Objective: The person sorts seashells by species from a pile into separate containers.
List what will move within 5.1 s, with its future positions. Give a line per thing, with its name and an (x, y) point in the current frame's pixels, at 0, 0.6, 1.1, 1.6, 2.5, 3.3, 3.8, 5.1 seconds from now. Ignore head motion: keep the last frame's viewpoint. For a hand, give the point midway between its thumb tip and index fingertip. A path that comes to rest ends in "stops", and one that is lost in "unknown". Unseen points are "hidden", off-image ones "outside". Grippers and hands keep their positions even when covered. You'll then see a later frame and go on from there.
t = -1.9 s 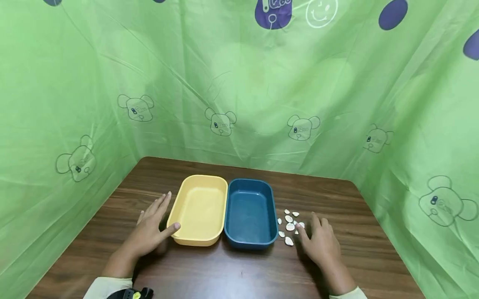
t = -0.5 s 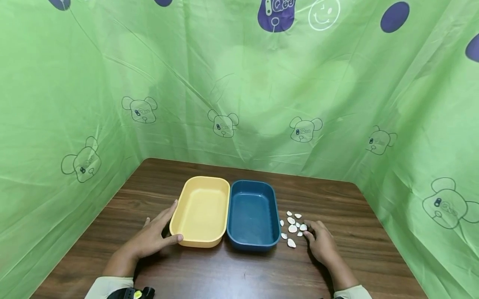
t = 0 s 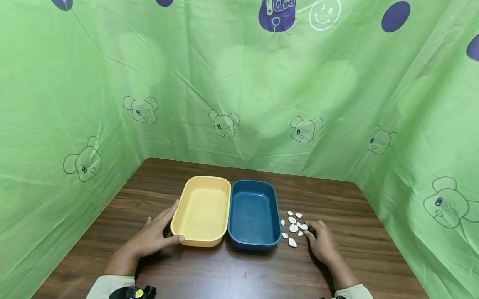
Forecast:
small white seashell: (304, 227) (304, 228) (306, 224) (304, 219) (287, 207) (270, 207) (263, 217) (263, 217)
right hand: (305, 230) (306, 232) (308, 229) (305, 224) (287, 212) (270, 211) (273, 210) (295, 210)

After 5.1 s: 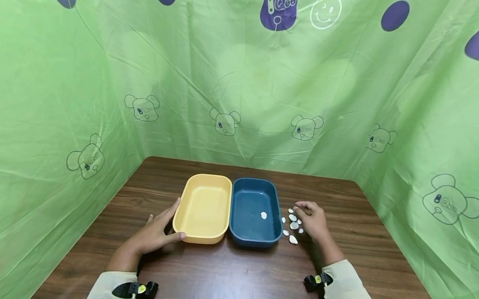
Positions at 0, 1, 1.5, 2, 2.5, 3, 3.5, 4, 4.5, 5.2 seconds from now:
small pointed white seashell: (299, 213) (299, 213) (299, 213) (300, 212) (300, 211) (301, 210) (304, 207) (295, 205) (286, 208) (274, 213)
right hand: (295, 207) (302, 214) (301, 215) (301, 215) (302, 214) (303, 213) (304, 210) (296, 209) (285, 212) (273, 216)

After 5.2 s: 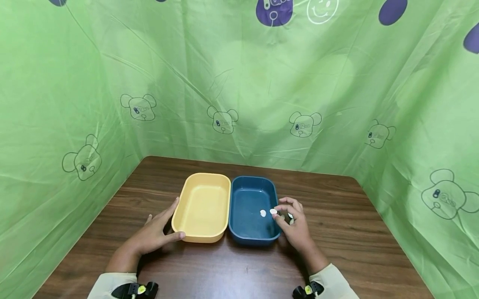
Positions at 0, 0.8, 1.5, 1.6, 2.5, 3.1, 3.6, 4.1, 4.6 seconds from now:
small pointed white seashell: (273, 211) (269, 226) stops
right hand: (272, 214) (281, 210) (291, 208) (293, 208) (293, 214) stops

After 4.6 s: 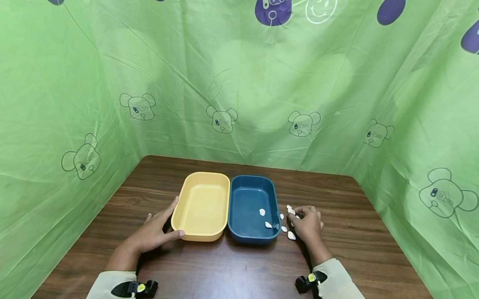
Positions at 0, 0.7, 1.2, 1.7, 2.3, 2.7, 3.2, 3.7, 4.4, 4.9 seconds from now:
oval white seashell: (291, 211) (291, 206) (287, 206) (282, 207) (271, 211) (267, 214) (266, 234) stops
right hand: (292, 216) (291, 209) (285, 209) (280, 211) (269, 215) (266, 217) (270, 212) (283, 207) (296, 205) (294, 213)

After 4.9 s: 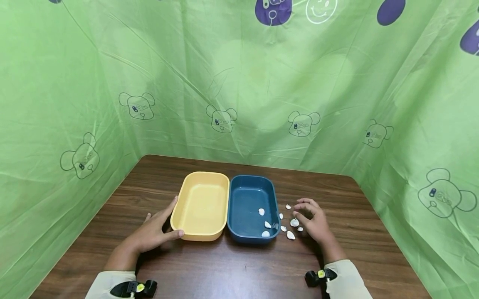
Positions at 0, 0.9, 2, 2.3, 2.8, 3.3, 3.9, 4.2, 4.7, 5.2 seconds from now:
large round white seashell: (294, 223) (295, 223) (294, 222) (294, 221) (293, 220) (294, 215) (293, 206) (287, 207) (275, 211) (269, 216)
right hand: (294, 212) (292, 225) (292, 226) (291, 226) (292, 225) (292, 219) (290, 208) (284, 209) (271, 215) (265, 219)

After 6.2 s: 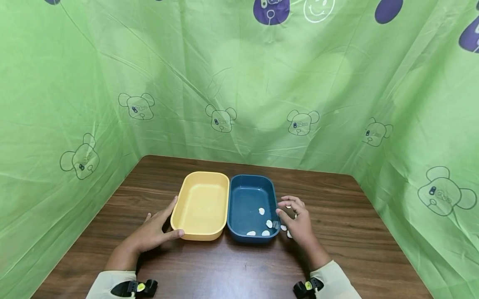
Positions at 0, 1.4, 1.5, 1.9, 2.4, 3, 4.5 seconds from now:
teardrop-shaped white seashell: (289, 234) (289, 234) (289, 234) (290, 233) (290, 233) (290, 232) (291, 213)
right hand: (277, 210) (289, 228) (289, 229) (289, 235) (288, 238) (289, 237) (290, 217)

